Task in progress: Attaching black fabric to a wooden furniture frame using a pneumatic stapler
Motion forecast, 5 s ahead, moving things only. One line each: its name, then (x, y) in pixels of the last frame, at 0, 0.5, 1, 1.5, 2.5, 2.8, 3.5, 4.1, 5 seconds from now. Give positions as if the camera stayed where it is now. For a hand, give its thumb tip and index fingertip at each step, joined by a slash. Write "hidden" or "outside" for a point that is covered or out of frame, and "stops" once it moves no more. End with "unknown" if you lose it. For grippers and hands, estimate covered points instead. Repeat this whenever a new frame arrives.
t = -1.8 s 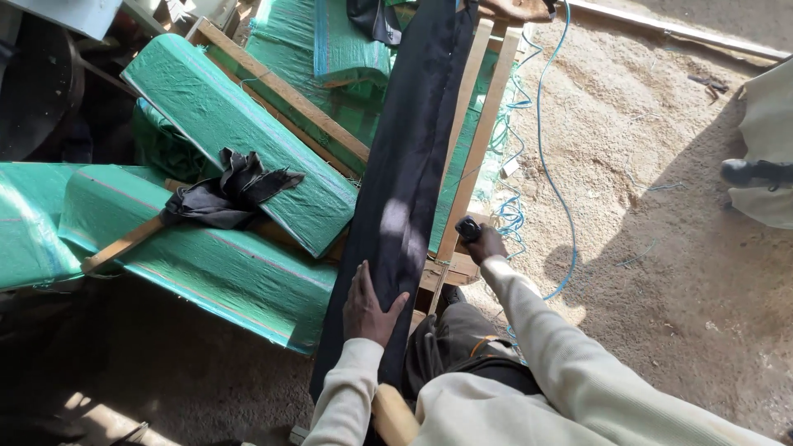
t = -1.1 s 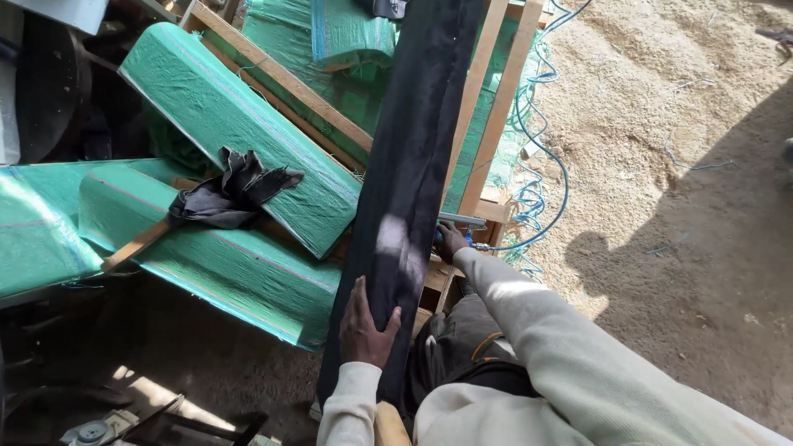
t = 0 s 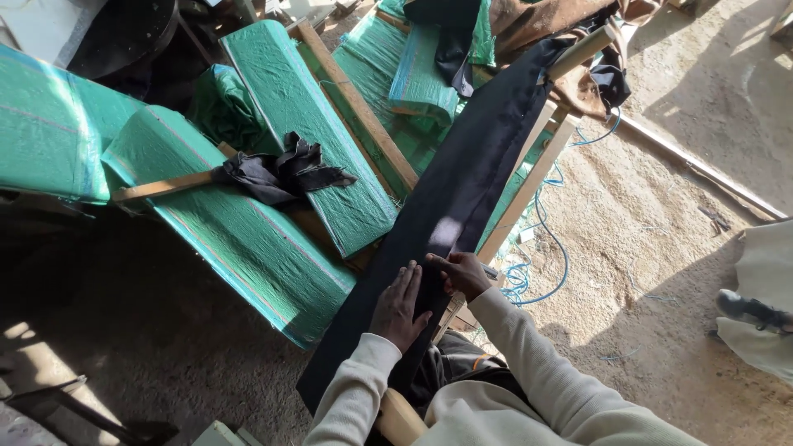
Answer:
long black fabric cover: (444, 211) (454, 212) (451, 208) (449, 203) (454, 197) (454, 191) (465, 185) (463, 190) (469, 184)
left hand: (429, 314)/(421, 268) (443, 280)/(426, 255) (457, 292)/(431, 251) (443, 269)/(419, 248) (460, 224)/(455, 197) (471, 231)/(476, 202) (482, 203)/(464, 178) (490, 213)/(455, 187) (486, 218)/(452, 187)
right hand: (430, 257)/(439, 271) (444, 264)/(445, 270) (438, 275)/(453, 291) (444, 272)/(457, 291) (476, 203)/(477, 223) (475, 212)/(480, 226) (478, 225)/(478, 239) (480, 225)/(476, 238) (480, 269)/(484, 270)

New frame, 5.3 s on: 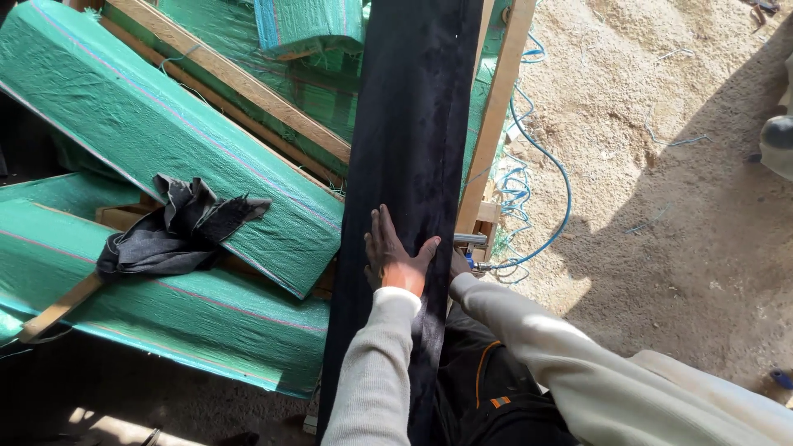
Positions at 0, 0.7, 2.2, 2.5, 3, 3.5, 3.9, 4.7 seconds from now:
blue pneumatic stapler: (467, 249) (532, 222) (505, 208) (505, 205) (500, 187) (499, 189) (498, 188) (481, 230)
long black fabric cover: (401, 186) (391, 177) (396, 169) (394, 169) (402, 163) (396, 167) (397, 165) (400, 187)
left hand: (439, 238)/(381, 206) (439, 239)/(381, 208) (441, 240)/(383, 210) (441, 242)/(384, 209) (441, 241)/(384, 210) (441, 239)/(384, 209) (439, 239)/(384, 207) (422, 272)/(382, 244)
right hand: (435, 273)/(428, 256) (524, 251)/(521, 230) (498, 238)/(499, 220) (495, 235)/(502, 221) (501, 217)/(510, 206) (497, 213)/(503, 206) (495, 213)/(499, 201) (491, 271)/(486, 245)

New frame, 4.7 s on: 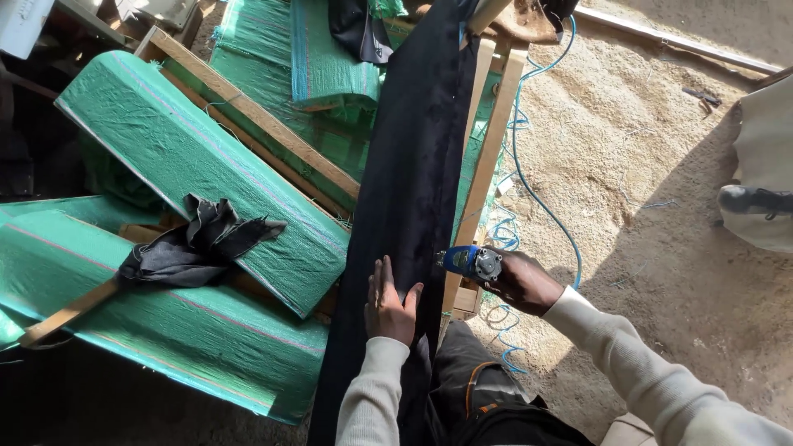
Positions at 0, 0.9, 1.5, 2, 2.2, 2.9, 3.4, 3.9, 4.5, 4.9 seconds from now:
blue pneumatic stapler: (471, 261) (464, 253) (463, 258) (459, 265) (462, 265) (462, 282) (459, 283) (465, 298) (490, 234) (466, 216)
long black fabric cover: (404, 208) (394, 214) (397, 215) (397, 219) (397, 223) (399, 229) (395, 232) (394, 242) (393, 241) (397, 234)
left hand: (419, 282)/(385, 257) (430, 267)/(384, 245) (430, 271)/(384, 247) (430, 276)/(385, 248) (430, 276)/(384, 248) (428, 290)/(384, 256) (431, 290)/(386, 257) (428, 313)/(386, 272) (421, 331)/(409, 305) (420, 332)/(409, 307)
right hand: (477, 277)/(474, 257) (467, 269)/(469, 260) (465, 273)/(462, 261) (454, 281)/(449, 269) (462, 280)/(458, 269) (457, 296)/(459, 285) (459, 296)/(457, 282) (464, 314)/(467, 302) (487, 250)/(498, 238) (465, 216)/(467, 223)

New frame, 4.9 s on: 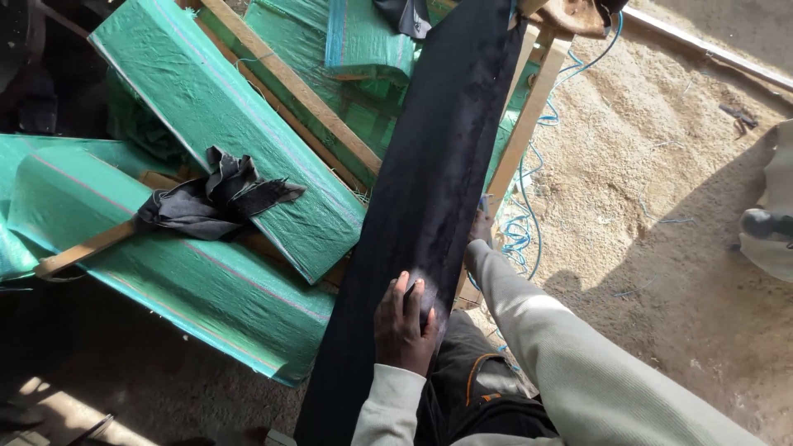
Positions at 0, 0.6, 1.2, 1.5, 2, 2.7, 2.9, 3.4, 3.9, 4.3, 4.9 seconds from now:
blue pneumatic stapler: (483, 207) (487, 225) (487, 225) (487, 225) (487, 225) (487, 225) (481, 221) (487, 213) (494, 298) (475, 296) (471, 301)
left hand: (429, 310)/(422, 284) (422, 307)/(423, 309) (432, 309)/(432, 313) (429, 282)/(401, 252) (441, 289)/(401, 253) (438, 300)/(398, 251) stops
right hand: (482, 207)/(483, 214) (458, 287)/(450, 285) (431, 296)/(445, 308) (436, 301)/(447, 313) (436, 303)/(443, 320) (459, 285)/(458, 293) (479, 229)/(481, 218) (470, 220)/(495, 208) (500, 311)/(486, 279) (484, 313)/(471, 282) (479, 319)/(470, 289)

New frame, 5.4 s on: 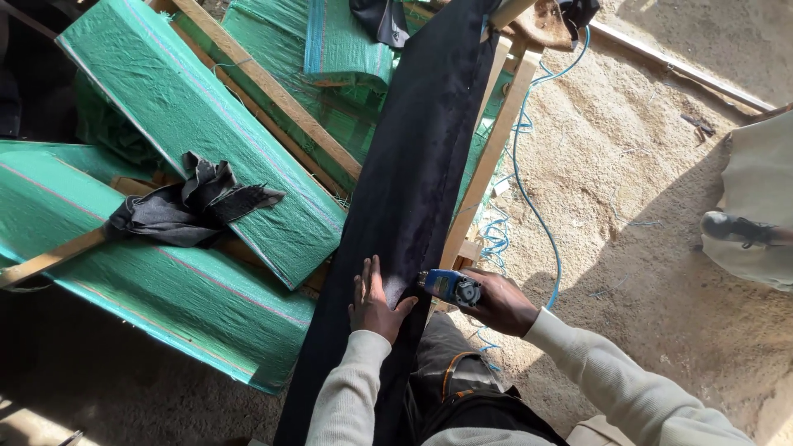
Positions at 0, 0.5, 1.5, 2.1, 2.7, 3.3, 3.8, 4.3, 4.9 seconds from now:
blue pneumatic stapler: (451, 287) (448, 282) (452, 277) (449, 351) (438, 298) (441, 290) (456, 332) stops
long black fabric cover: (404, 208) (399, 211) (400, 213) (393, 248) (394, 258) (404, 247) (392, 251) (397, 261) (395, 248)
left hand: (415, 301)/(373, 256) (416, 301)/(374, 257) (416, 301)/(374, 259) (405, 328)/(371, 283) (394, 342)/(389, 307) (399, 341)/(393, 305) (383, 316)/(373, 289) (392, 322)/(383, 287) (404, 318)/(367, 275)
right hand: (456, 305)/(455, 292) (453, 298)/(453, 286) (456, 298)/(457, 286) (448, 349)/(448, 328) (438, 305)/(438, 288) (426, 317)/(412, 285) (422, 311)/(416, 317) (394, 332)/(400, 337) (391, 348)/(402, 365)

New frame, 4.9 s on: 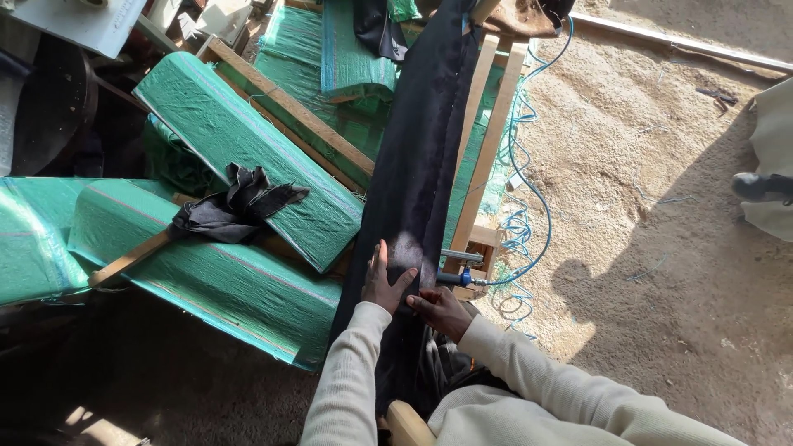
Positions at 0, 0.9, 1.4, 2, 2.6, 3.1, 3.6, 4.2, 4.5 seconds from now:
blue pneumatic stapler: (458, 269) (459, 265) (471, 264) (452, 269) (444, 268) (446, 270) (451, 257) (445, 261) (443, 250)
left hand: (417, 270)/(383, 237) (426, 285)/(379, 254) stops
right hand: (408, 297)/(419, 311) (452, 290)/(453, 273) (450, 271)/(450, 257) (461, 284)/(465, 273) (451, 284)/(456, 271) (448, 282)/(450, 267) (454, 272)/(456, 263) (448, 273)/(447, 257) (443, 262)/(443, 252)

